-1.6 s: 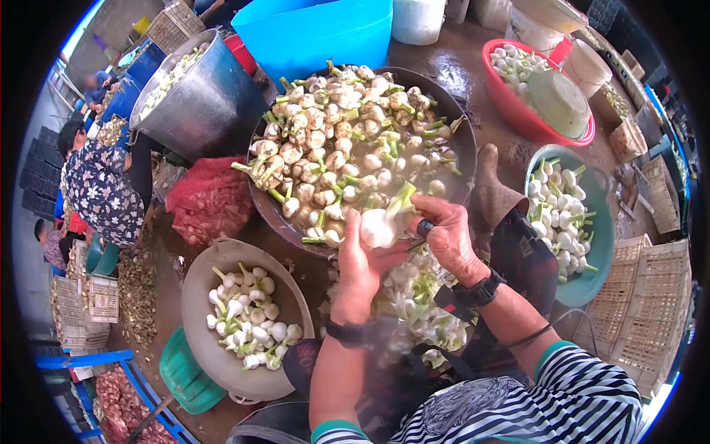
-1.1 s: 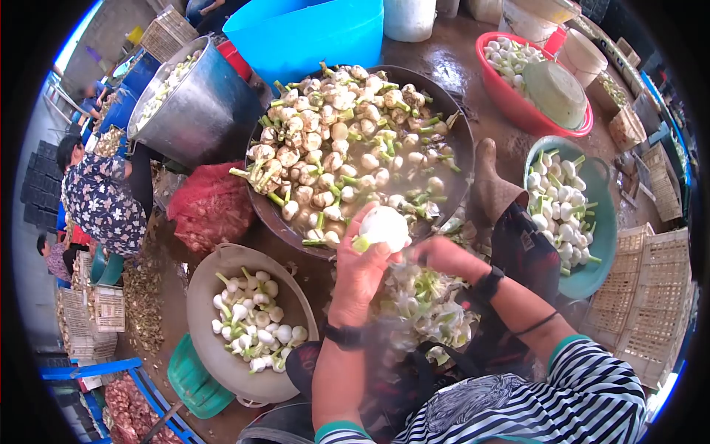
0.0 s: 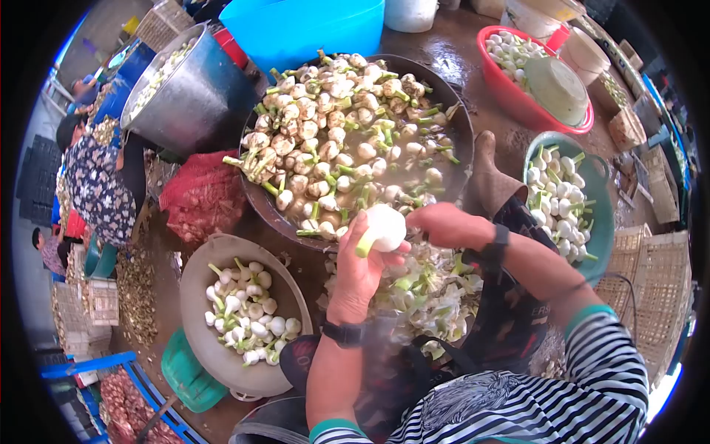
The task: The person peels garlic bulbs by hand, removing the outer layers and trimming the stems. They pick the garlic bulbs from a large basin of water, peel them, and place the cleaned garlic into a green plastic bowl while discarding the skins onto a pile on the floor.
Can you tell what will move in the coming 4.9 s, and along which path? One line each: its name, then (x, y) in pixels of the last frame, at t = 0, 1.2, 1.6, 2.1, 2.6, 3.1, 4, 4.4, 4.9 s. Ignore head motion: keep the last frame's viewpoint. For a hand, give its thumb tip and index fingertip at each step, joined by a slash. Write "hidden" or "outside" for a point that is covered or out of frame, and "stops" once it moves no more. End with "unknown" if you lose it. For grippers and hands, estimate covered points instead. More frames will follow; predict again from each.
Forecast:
garlic bulb with green stem: (384, 228) (415, 258) (407, 245) (401, 244) (407, 220) (394, 223) (445, 172) (403, 201) (409, 212)
left hand: (363, 216)/(388, 212) (412, 252)/(417, 235) (370, 217)/(383, 210) (375, 222)/(382, 220) (382, 230)/(384, 226) (384, 230)/(387, 230) (424, 259)/(412, 242) (401, 231)/(396, 229) (398, 233)/(398, 235)
right hand: (426, 225)/(407, 217) (413, 214)/(405, 199) (408, 250)/(386, 208) (411, 243)/(392, 209) (420, 241)/(412, 200) (414, 238)/(407, 201) (469, 170)/(453, 153) (423, 209)/(417, 188) (425, 227)/(424, 203)

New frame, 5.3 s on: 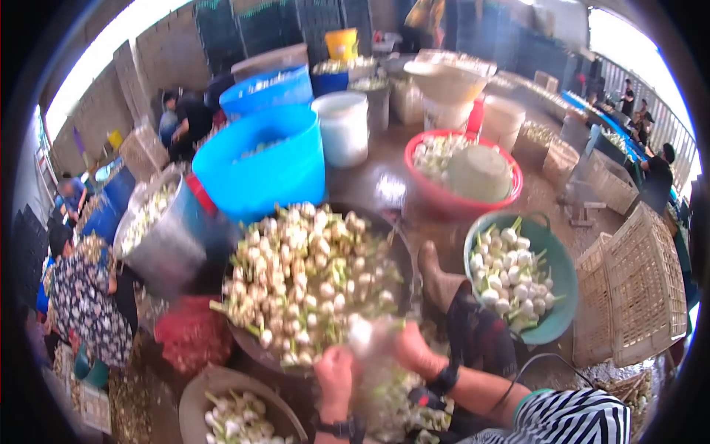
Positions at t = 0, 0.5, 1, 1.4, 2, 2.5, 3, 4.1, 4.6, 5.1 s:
garlic bulb with green stem: (361, 333) (370, 321) (368, 336) (410, 294) hidden hidden hidden hidden hidden hidden
garlic bulb with green stem: (384, 299) (384, 299) (384, 299) (384, 299) (366, 303) (350, 307) (357, 351) (366, 337) (356, 339) (361, 354)
left hand: (347, 350)/(350, 349) (363, 344)/(366, 342) (357, 347)/(362, 349) (374, 361)/(374, 358) (372, 353)/(373, 349) (362, 339)/(344, 328) (377, 352)/(345, 335) (353, 346)/(351, 338) (364, 350)/(355, 337) (360, 363)/(351, 343)
right hand: (379, 330)/(371, 321) (381, 318)/(377, 309) (379, 331)/(373, 325) (431, 286)/(421, 280) (371, 293)/(364, 292) (361, 291)/(349, 288) (361, 329)/(362, 337) (391, 335)/(375, 328) (386, 342)/(369, 338) (390, 332)/(385, 330)

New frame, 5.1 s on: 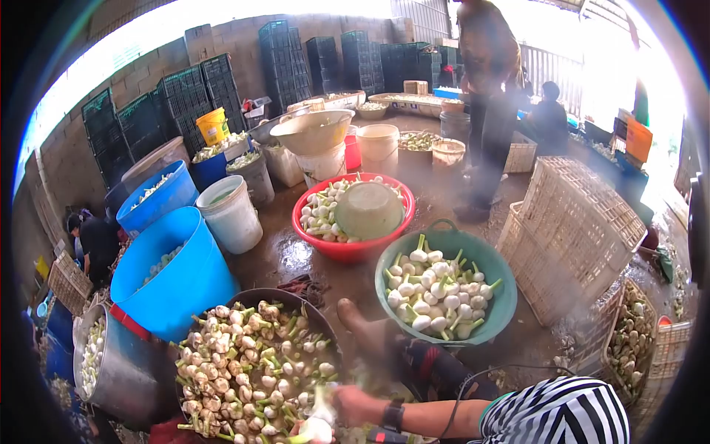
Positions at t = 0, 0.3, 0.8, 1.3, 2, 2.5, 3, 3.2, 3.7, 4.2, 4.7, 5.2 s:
garlic bulb with green stem: (316, 430) (311, 431) (332, 435) (334, 436) (314, 404) (339, 367) hidden hidden hidden hidden hidden hidden
garlic bulb with green stem: hidden hidden hidden hidden hidden hidden hidden hidden (276, 389) (307, 440) (304, 438) (312, 434)
left hand: (317, 438)/(302, 424) (305, 440)/(305, 425) (311, 435)/(325, 422) (318, 436)/(323, 425) (306, 432)/(318, 431) (349, 431)/(339, 427) (348, 428)/(340, 421) (343, 431)/(336, 423) (340, 434)/(332, 424) (304, 431)/(302, 425) (316, 432)/(294, 425) (329, 428)/(296, 418)
right hand: (333, 401)/(327, 402) (374, 430)/(369, 430) (345, 427)/(327, 425) (333, 420)/(327, 413) (326, 398)/(313, 389) (355, 340)/(340, 346) (344, 343)/(327, 344) (288, 388)/(279, 383) (287, 394)/(268, 384) (324, 421)/(303, 419) (319, 422)/(329, 425) (312, 415)/(313, 420)

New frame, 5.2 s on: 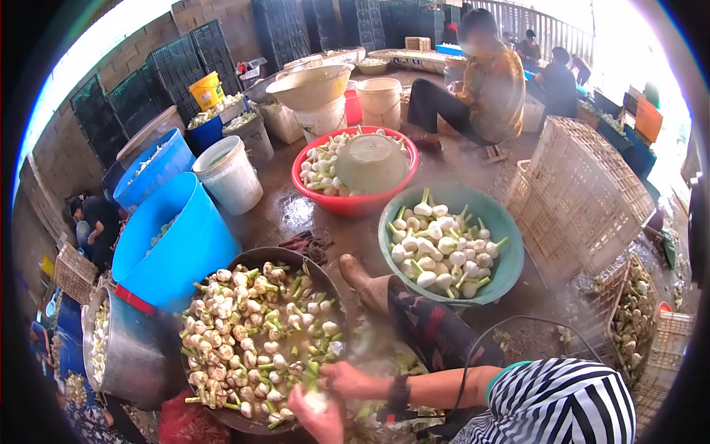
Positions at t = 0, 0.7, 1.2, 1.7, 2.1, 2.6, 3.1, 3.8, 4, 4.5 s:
garlic bulb with green stem: (315, 402) (316, 402) (320, 406) (324, 406) (325, 411) (329, 410) (331, 409) (326, 408) (328, 400) (320, 401)
left hand: (332, 395)/(299, 385) (315, 398)/(300, 385) (309, 404)/(314, 392) (324, 394)/(327, 390) (318, 404)/(329, 395) (323, 392)/(333, 390) (329, 396)/(322, 391) (318, 400)/(323, 388) (325, 391)/(317, 384) (311, 397)/(305, 390)
right hand: (314, 382)/(316, 386) (316, 378)/(318, 382) (322, 380)/(314, 379) (332, 389)/(318, 381) (347, 358)/(341, 359) (349, 396)/(335, 392) (335, 388)/(341, 394) (343, 391)/(341, 393) (333, 393)/(324, 385) (341, 403)/(337, 397)

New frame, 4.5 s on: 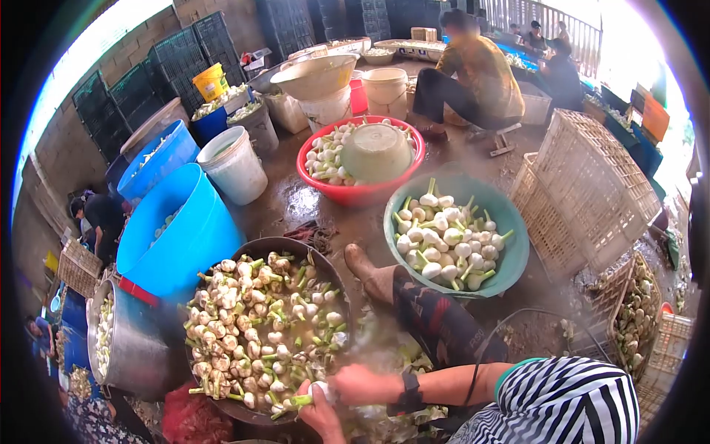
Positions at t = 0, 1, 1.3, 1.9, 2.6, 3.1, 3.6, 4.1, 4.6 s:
garlic bulb with green stem: (323, 393) (319, 398) (313, 397) (292, 408) (306, 401) (304, 393) (308, 391) (302, 394) (310, 395)
left hand: (314, 388)/(308, 381) (312, 389)/(309, 385) (300, 391)/(300, 384) (267, 408)/(273, 386) (299, 395)/(295, 385) (284, 395)/(287, 379) (315, 388)/(304, 379) (278, 399)/(286, 382) (285, 392)/(298, 384)
right hand: (344, 395)/(340, 389) (339, 405)/(336, 396) (332, 398)/(327, 394) (379, 394)/(365, 392) (320, 386)/(327, 392) (357, 386)/(345, 385) (328, 386)/(328, 384) (349, 388)/(342, 388) (346, 403)/(339, 404)

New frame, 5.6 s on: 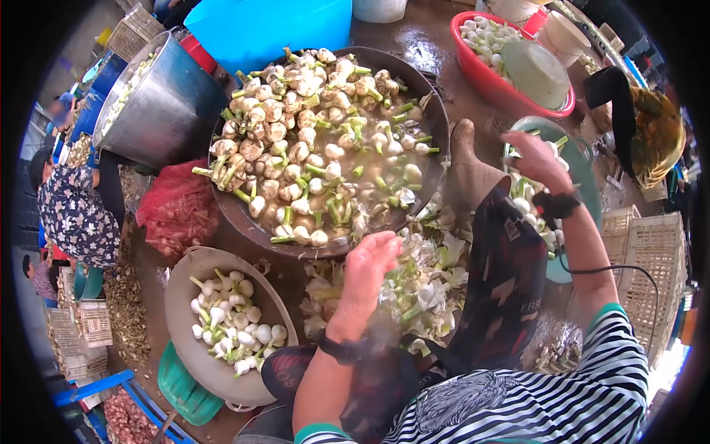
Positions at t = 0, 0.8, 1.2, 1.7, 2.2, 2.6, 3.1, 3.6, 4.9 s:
garlic bulb with green stem: (412, 173) (374, 228) (376, 236) (377, 241) (375, 229) (374, 224) (386, 226) (388, 243) (400, 246)
left hand: (389, 241)/(393, 234) (392, 232)/(367, 209) (397, 251)/(367, 216) (351, 234)/(381, 230) (384, 237)/(380, 222) (368, 232)/(377, 219) (368, 240)/(379, 211) (381, 239)/(387, 222) (414, 261)/(379, 215)
right hand: (509, 165)/(500, 143) (385, 201)/(377, 200) (387, 215)/(387, 219) (402, 215)/(394, 217) (412, 221)/(403, 208) (410, 218)/(418, 222) (426, 253)/(419, 248) (402, 264)/(415, 243) (442, 252)/(420, 230)

